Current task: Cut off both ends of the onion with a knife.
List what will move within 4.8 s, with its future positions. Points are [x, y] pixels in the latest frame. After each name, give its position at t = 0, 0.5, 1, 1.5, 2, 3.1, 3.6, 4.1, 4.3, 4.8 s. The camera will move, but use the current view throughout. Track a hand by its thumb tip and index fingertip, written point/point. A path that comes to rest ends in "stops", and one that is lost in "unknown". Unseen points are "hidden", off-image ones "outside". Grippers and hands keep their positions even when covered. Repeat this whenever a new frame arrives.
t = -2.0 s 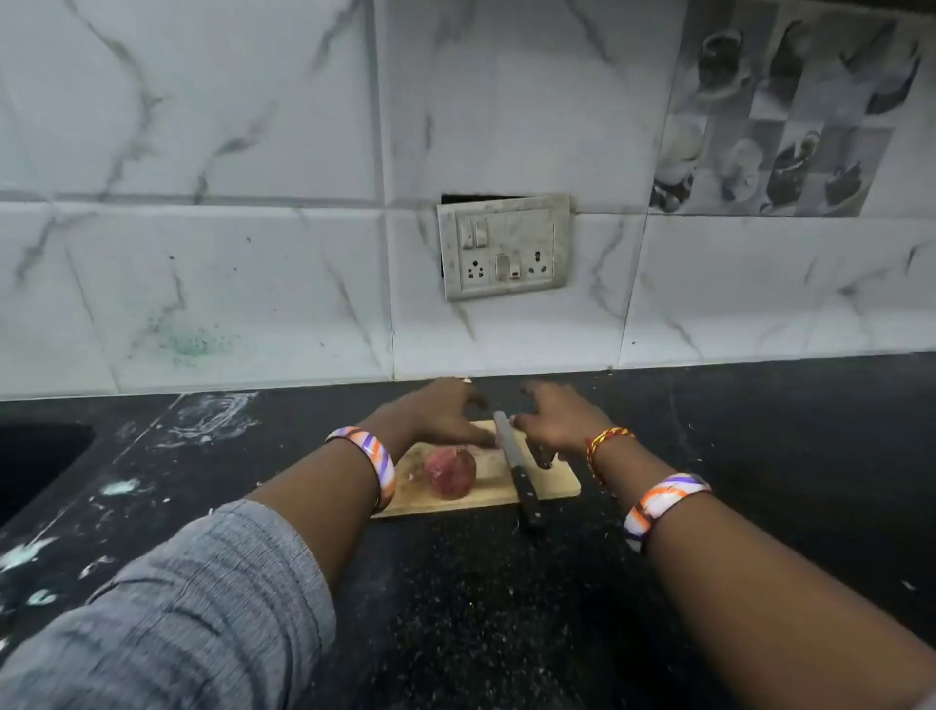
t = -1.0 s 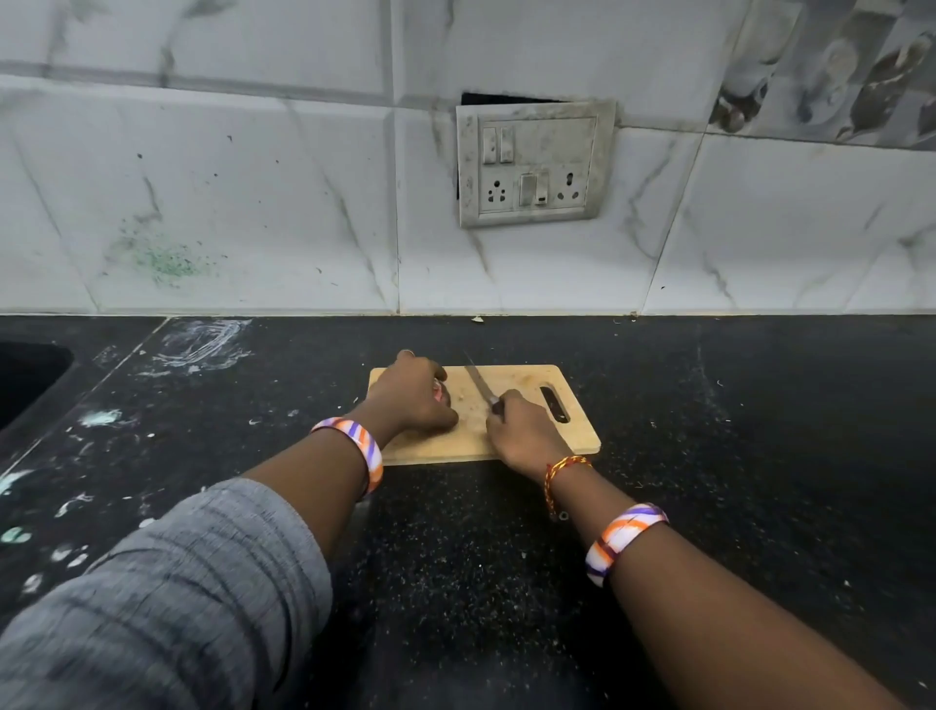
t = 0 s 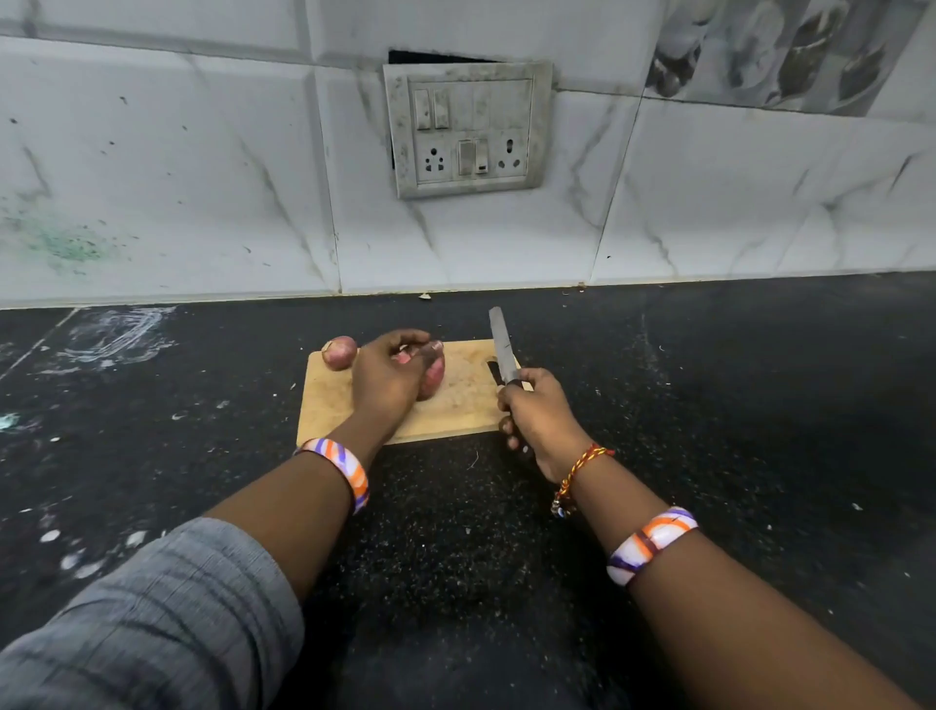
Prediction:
large red onion: [420, 372] [408, 368] [400, 365] stops
black-handled knife: [512, 376] [469, 384] [449, 390] [437, 384] [448, 385] [429, 379] [448, 375] [432, 375] [427, 366] [428, 389]
left hand: [433, 342]/[428, 336] [429, 389]/[405, 336] [419, 374]/[397, 338] [397, 344]/[395, 332] [399, 344]/[399, 337] [401, 339]/[401, 343] [388, 339]/[389, 336] [390, 340]/[393, 343] stops
right hand: [506, 390]/[506, 376] [471, 396]/[463, 350] [453, 400]/[445, 352] [437, 398]/[430, 353] [455, 395]/[433, 360] [441, 424]/[435, 368] [463, 433]/[459, 361] [432, 414]/[431, 354] [432, 406]/[428, 350] [438, 448]/[430, 379]

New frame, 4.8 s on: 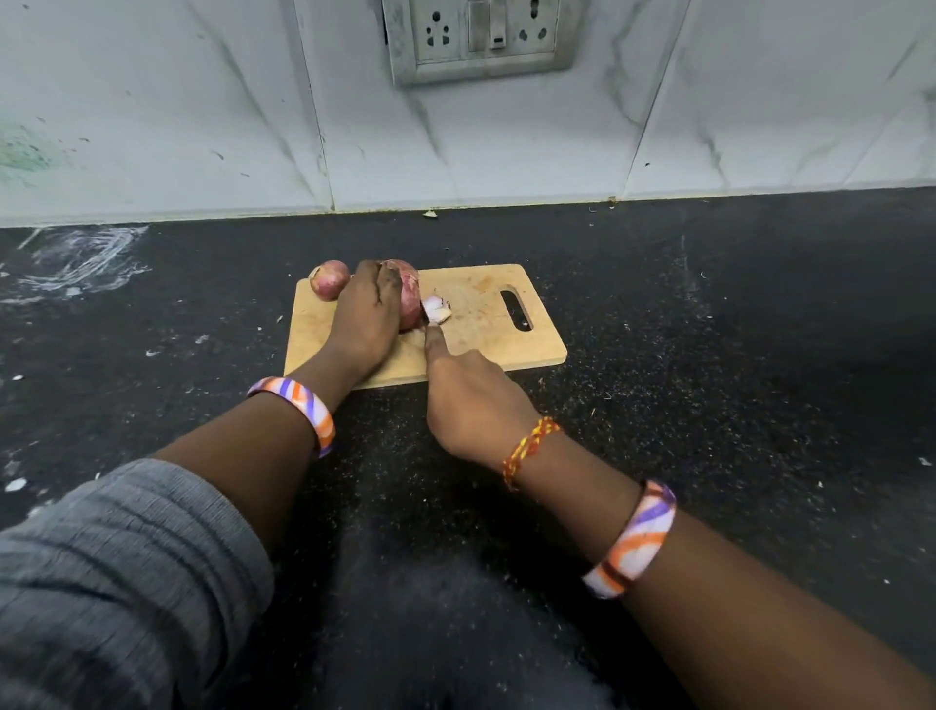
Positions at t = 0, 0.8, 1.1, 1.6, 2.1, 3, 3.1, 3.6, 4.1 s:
large red onion: [398, 294] [388, 304] [393, 308] [393, 302] [386, 300] [392, 262] [393, 263] [424, 275] [507, 264]
black-handled knife: [429, 324] [424, 349] [425, 331] [424, 336] [415, 338] [438, 321] [459, 294] [469, 270] [549, 278]
left hand: [383, 261]/[388, 269] [346, 264]/[363, 279] [355, 263]/[370, 275] [352, 256]/[368, 270] [336, 257]/[358, 271] [368, 196]/[392, 235] [405, 215]/[406, 240] [414, 239]/[430, 254] [465, 279]/[463, 234]
right hand: [441, 392]/[432, 311] [441, 437]/[432, 344] [430, 379]/[430, 309] [436, 406]/[427, 324] [434, 410]/[420, 328] [454, 375]/[443, 304] [463, 335]/[466, 262] [418, 257]/[441, 261] [500, 244]/[513, 254]

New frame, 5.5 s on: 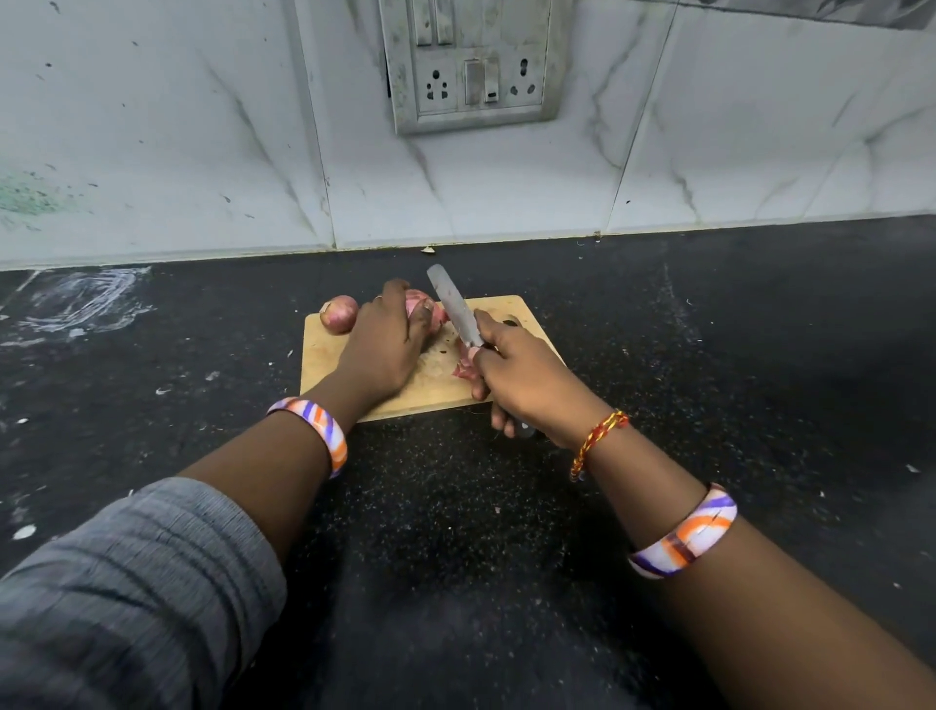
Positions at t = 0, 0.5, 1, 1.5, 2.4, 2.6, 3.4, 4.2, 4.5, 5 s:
black-handled knife: [471, 337] [444, 305] [454, 323] [447, 313] [440, 323] [439, 344] [465, 335] [468, 335] [458, 336] [441, 311]
left hand: [425, 299]/[409, 287] [428, 294]/[414, 294] [418, 289]/[409, 286] [424, 290]/[416, 289] [407, 283]/[404, 296] [395, 279]/[397, 307] [437, 326]/[418, 280] [449, 316]/[435, 285] [424, 307]/[417, 274] [420, 301]/[409, 275]
right hand: [479, 345]/[460, 318] [460, 346]/[449, 290] [465, 335]/[444, 291] [452, 360]/[446, 304] [448, 376]/[446, 314] [452, 414]/[443, 338] [473, 351]/[465, 305] [471, 348]/[464, 297] [464, 347]/[458, 295] [445, 374]/[447, 306]

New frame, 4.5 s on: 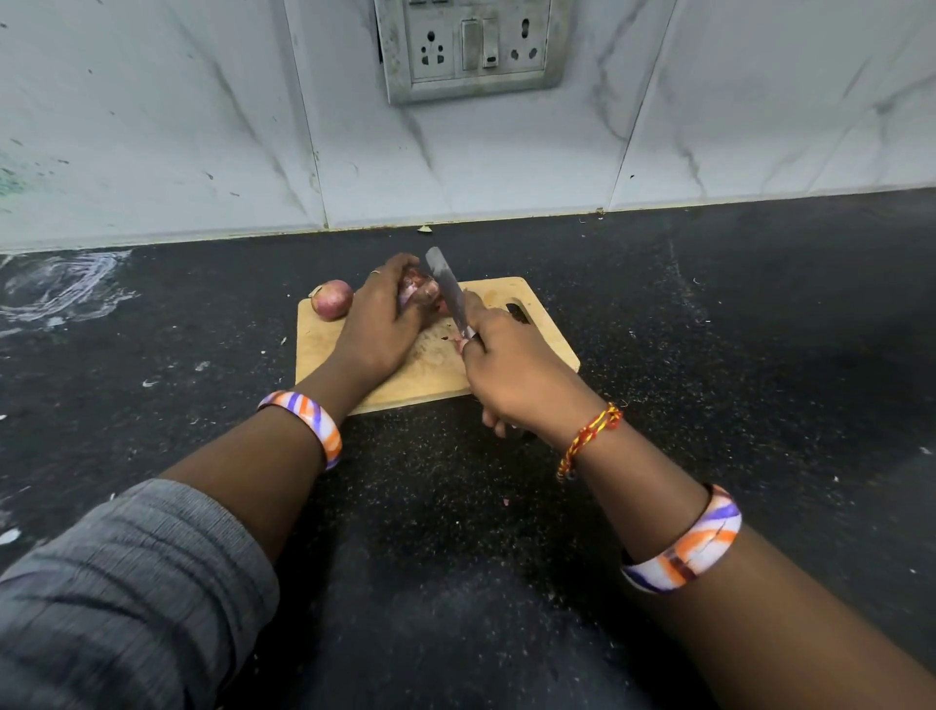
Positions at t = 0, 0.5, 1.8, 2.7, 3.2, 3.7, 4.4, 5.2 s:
large red onion: [418, 296] [414, 299] [393, 289] [404, 308] [403, 308] [405, 309] [405, 309] [414, 308]
black-handled knife: [462, 321] [444, 295] [439, 326] [454, 336] [510, 334] [590, 325] [597, 331] [509, 314]
onion end trimmings: [466, 332] [466, 332] [466, 332] [466, 332] [528, 326] [597, 326] stops
left hand: [424, 290]/[415, 255] [420, 284]/[407, 256] [371, 247]/[380, 264] [383, 257]/[395, 289] [380, 256]/[393, 286] [382, 255]/[390, 277] [383, 256]/[388, 274] [392, 263]/[403, 263]
right hand: [469, 332]/[461, 277] [448, 361]/[448, 289] [462, 400]/[445, 318] [476, 398]/[458, 318] [534, 401]/[517, 319] [598, 392]/[592, 310] [611, 399]/[598, 322] [514, 345]/[519, 288]

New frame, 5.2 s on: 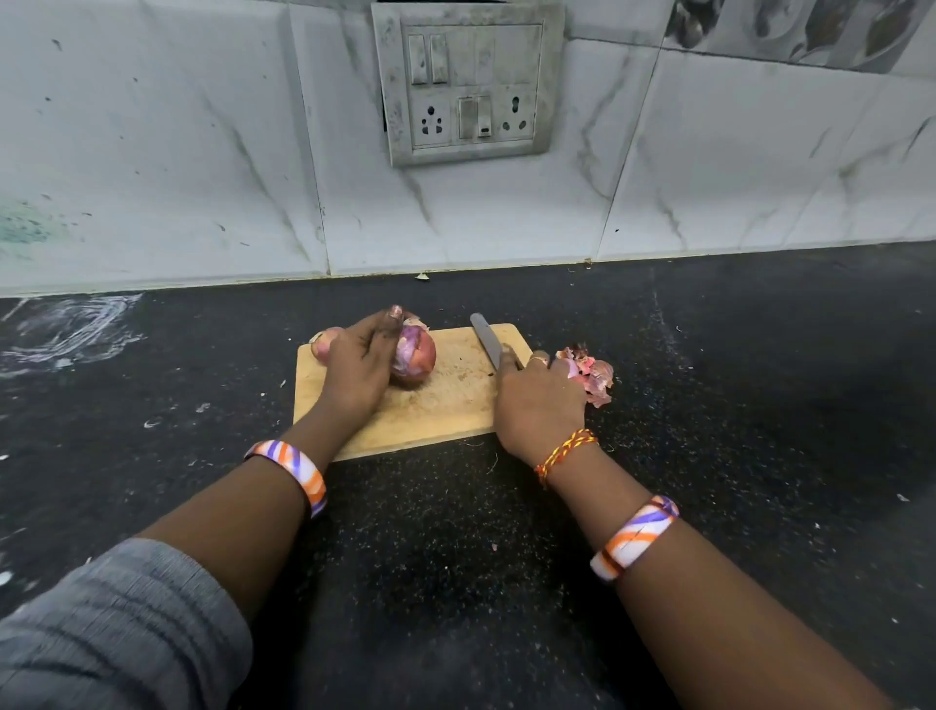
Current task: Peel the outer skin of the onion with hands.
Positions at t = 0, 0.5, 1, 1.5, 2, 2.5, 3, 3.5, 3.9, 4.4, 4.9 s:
large red onion: [409, 353] [413, 341] [447, 342] [433, 343] [428, 350] [447, 340] [439, 340] [441, 345] [437, 343] [434, 348] [430, 351]
bunch of onion skin: hidden hidden hidden hidden [390, 331] [398, 338] [383, 346] [384, 352] [386, 348] [378, 351] [375, 351]
left hand: [390, 311]/[400, 311] [391, 317]/[400, 318] [430, 337]/[434, 316] [403, 328]/[405, 327] [386, 334]/[394, 332] [374, 337]/[382, 324] [353, 321]/[379, 334] [405, 328]/[390, 336] [415, 337]/[414, 320] [406, 335]/[409, 335] [402, 346]/[407, 345]
right hand: [504, 390]/[509, 335] [410, 352]/[421, 313] [457, 317]/[442, 322] [412, 371]/[438, 323] [404, 376]/[432, 325] [463, 333]/[436, 343] [459, 327]/[448, 326] [452, 337]/[451, 319] [440, 333]/[437, 317] [434, 340]/[434, 315] [430, 344]/[432, 316]

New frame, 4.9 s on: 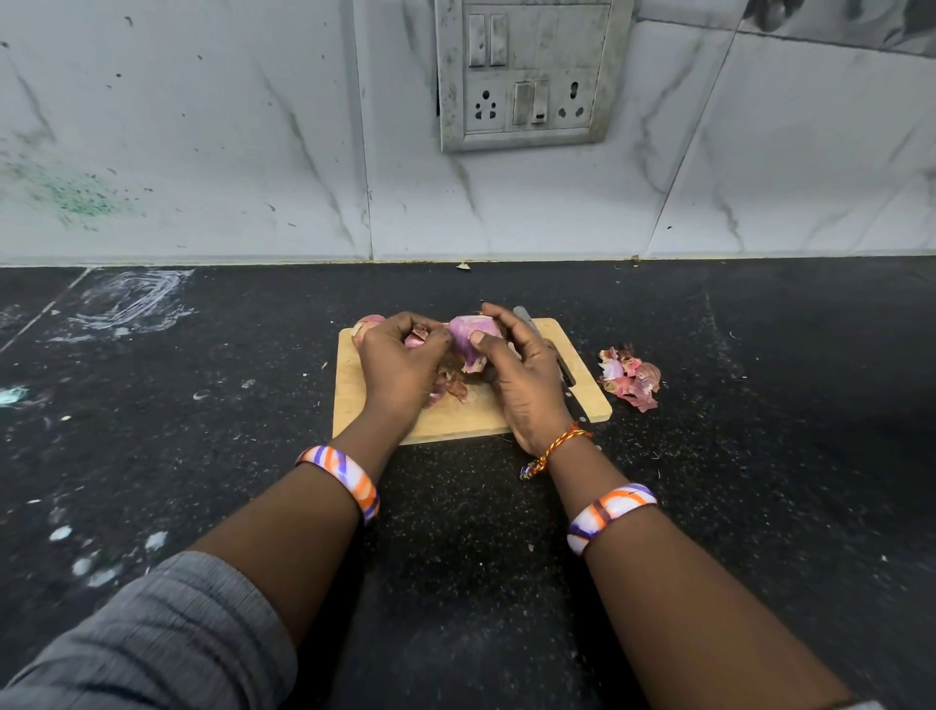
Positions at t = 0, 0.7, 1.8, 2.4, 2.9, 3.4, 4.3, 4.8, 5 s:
large red onion: [472, 343] [510, 330] [498, 328] [488, 340] [492, 341] [507, 333] [493, 336] stops
bunch of onion skin: [417, 340] [421, 340] [445, 345] [432, 345] [423, 339] [430, 339] [443, 340] [432, 345] [432, 345]
left hand: [443, 336]/[449, 335] [425, 331]/[440, 327] [484, 337]/[475, 325] [465, 354]/[455, 321] [451, 344]/[445, 322] [458, 327]/[472, 328] [481, 342]/[471, 324] [459, 333]/[465, 328] [453, 334]/[459, 333]
right hand: [472, 336]/[476, 307] [500, 319]/[504, 316] [502, 320]/[500, 314] [472, 357]/[497, 315] [486, 334]/[484, 315] [508, 316]/[497, 314] [508, 315]/[492, 304] [481, 324]/[487, 304] [479, 326]/[484, 303]

